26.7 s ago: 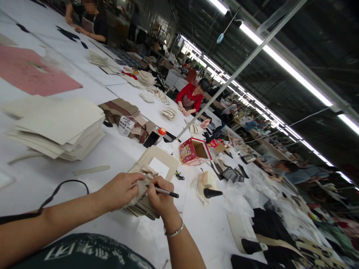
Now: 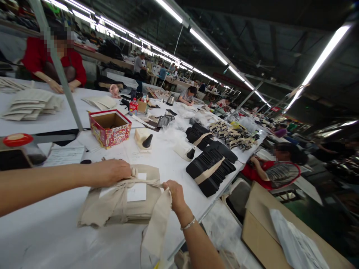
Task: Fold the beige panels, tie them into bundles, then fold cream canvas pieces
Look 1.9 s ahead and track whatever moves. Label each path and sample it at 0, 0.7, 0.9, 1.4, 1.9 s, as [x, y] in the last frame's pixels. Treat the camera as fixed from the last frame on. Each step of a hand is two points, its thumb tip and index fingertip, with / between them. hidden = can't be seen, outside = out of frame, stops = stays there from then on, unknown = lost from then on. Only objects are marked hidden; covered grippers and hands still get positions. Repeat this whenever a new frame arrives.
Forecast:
long beige fabric tie strip: [151, 184] [156, 188] [150, 190] [150, 182] [142, 181]
left hand: [131, 176]/[126, 183] [144, 169]/[142, 176] [140, 168]/[139, 177] [138, 168]/[132, 180] [133, 158]/[125, 170]
right hand: [164, 182]/[166, 192] [155, 196]/[150, 195] [154, 199]/[149, 188] [178, 176]/[170, 184] [176, 172]/[172, 184]

